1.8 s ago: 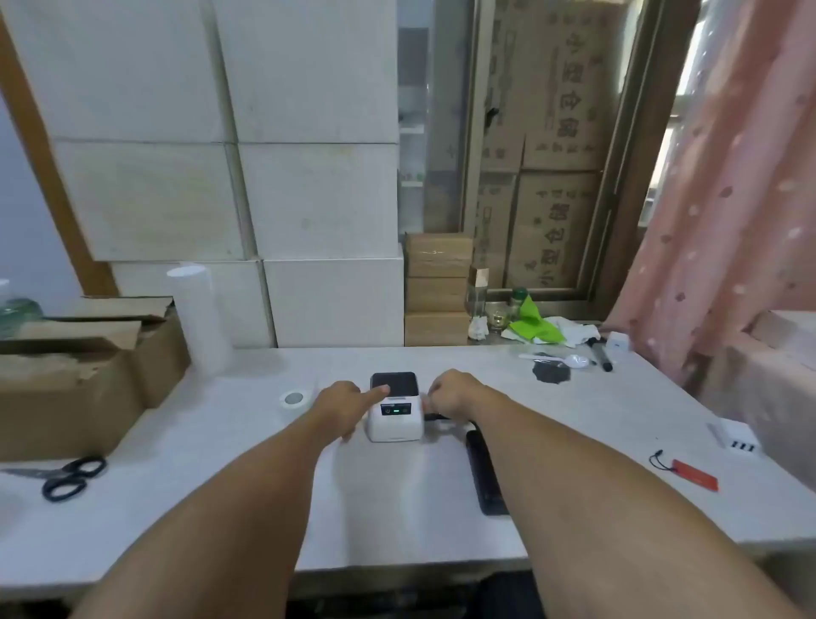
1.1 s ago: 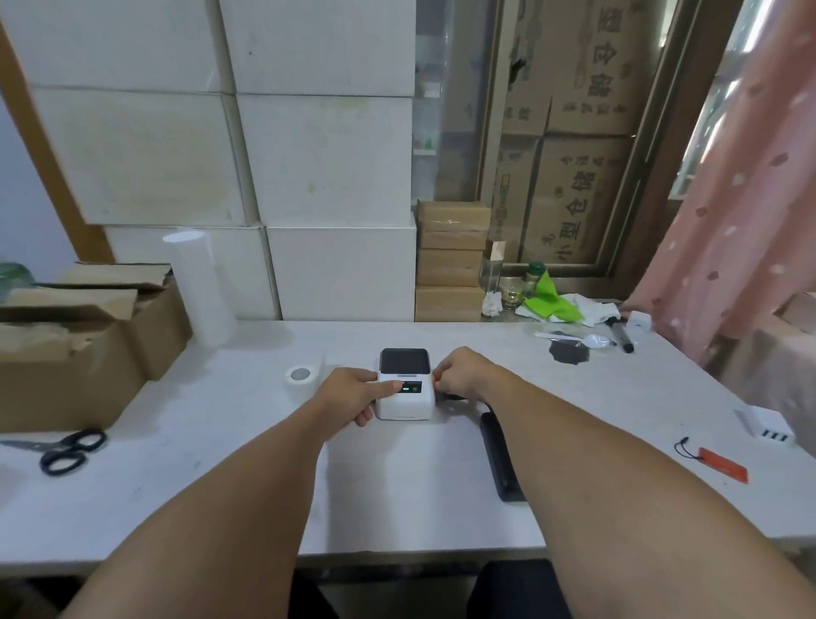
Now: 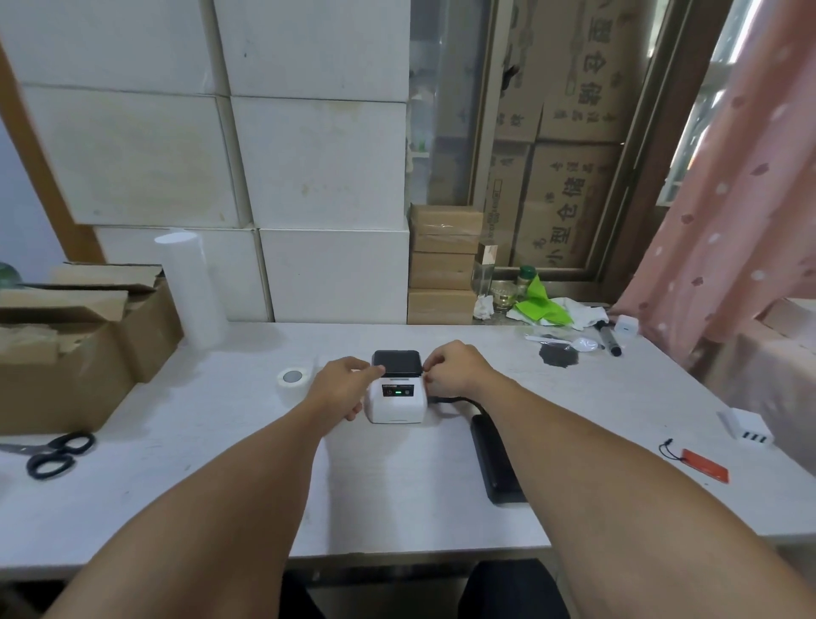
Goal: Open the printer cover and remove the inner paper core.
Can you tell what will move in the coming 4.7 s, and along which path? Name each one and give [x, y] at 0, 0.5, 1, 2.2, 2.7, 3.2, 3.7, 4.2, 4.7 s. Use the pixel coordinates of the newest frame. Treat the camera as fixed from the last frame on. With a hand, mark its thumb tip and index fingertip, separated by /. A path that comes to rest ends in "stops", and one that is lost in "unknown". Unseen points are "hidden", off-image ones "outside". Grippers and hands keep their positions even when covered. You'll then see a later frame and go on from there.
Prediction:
small white paper core: hidden hidden hidden hidden hidden hidden [391, 355] [459, 342] [472, 355]
left hand: [382, 366]/[374, 372] [379, 367]/[373, 346] [366, 340]/[372, 338] [397, 388]/[388, 360] stops
right hand: [431, 379]/[424, 377] [438, 353]/[421, 348] [435, 352]/[424, 345] [399, 371]/[397, 372] [403, 371]/[397, 377] [400, 374]/[395, 379] [397, 360]/[399, 359] [454, 344]/[453, 337] [466, 362]/[475, 358]

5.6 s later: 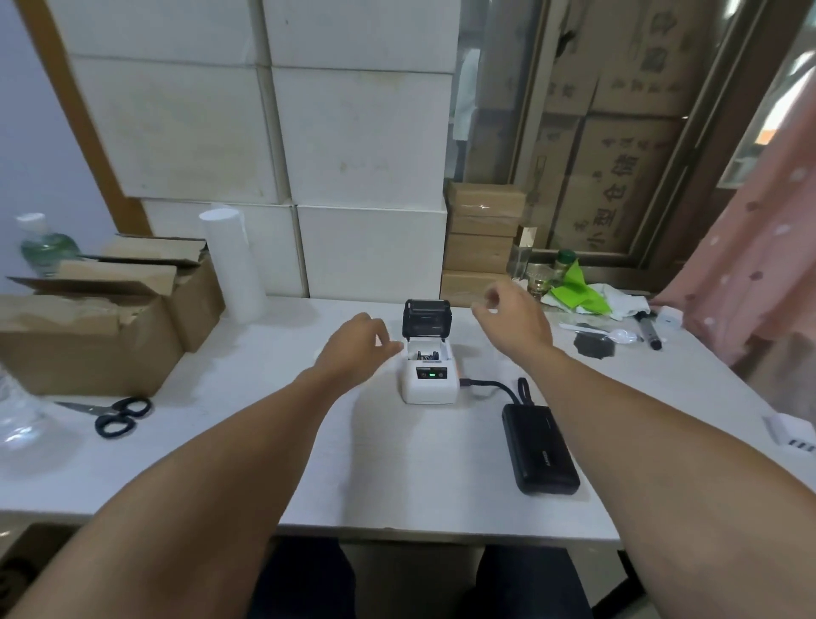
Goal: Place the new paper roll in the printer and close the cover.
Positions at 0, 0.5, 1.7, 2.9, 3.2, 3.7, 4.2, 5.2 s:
white label paper roll: [330, 357] [330, 357] [408, 316] [427, 272] [437, 314] [438, 342] [430, 346] [430, 352]
left hand: [399, 341]/[385, 347] [335, 368]/[328, 352] [390, 303]/[406, 287] [415, 253]/[433, 267] [419, 302]/[427, 306] [423, 352]/[402, 356] [411, 351]/[404, 358] [409, 345]/[405, 338]
right hand: [481, 302]/[484, 300] [384, 336]/[381, 346] [417, 311]/[417, 315] [437, 271]/[433, 274] [445, 309]/[445, 312] [444, 338]/[451, 340] [435, 342]/[445, 346] [437, 350]/[442, 340]

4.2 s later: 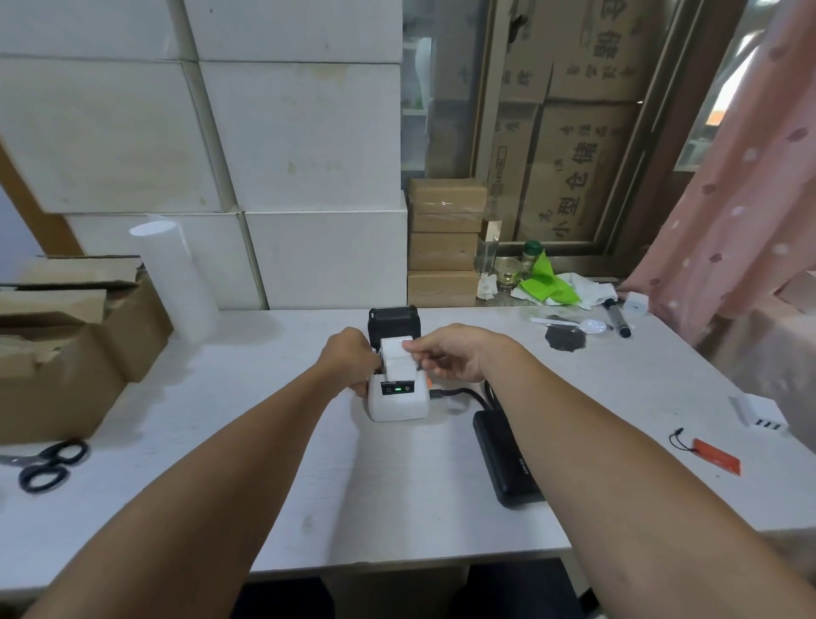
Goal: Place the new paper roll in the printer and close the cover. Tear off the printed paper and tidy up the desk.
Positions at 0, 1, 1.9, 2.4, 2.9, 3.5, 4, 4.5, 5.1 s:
left hand: [378, 363]/[371, 371] [375, 356]/[371, 349] [375, 328]/[381, 333] [381, 360]/[370, 356] [388, 360]/[369, 354] [398, 394]/[392, 348] [397, 401]/[390, 347] stops
right hand: [402, 352]/[413, 355] [405, 360]/[410, 348] [430, 320]/[426, 341] [406, 356]/[416, 361] [408, 359]/[418, 354] [411, 339]/[407, 343] [409, 363]/[404, 367] [418, 366]/[407, 352] [418, 373]/[409, 355]

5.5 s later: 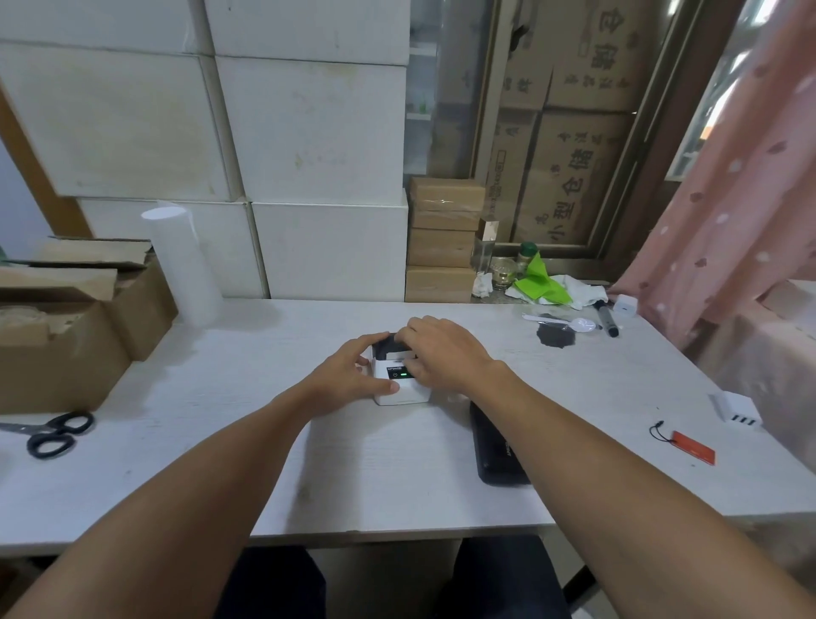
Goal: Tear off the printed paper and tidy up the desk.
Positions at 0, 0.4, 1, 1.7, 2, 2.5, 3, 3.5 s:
white paper slip: hidden [397, 358] [402, 349] [406, 352] [420, 352] [486, 341] [503, 345] [520, 349]
right hand: [406, 351]/[402, 337] [403, 346]/[404, 353] [406, 331]/[404, 334] [409, 349]/[421, 359] [416, 340]/[427, 346] [488, 320]/[495, 341] [529, 354]/[533, 360] [532, 366]/[521, 363]

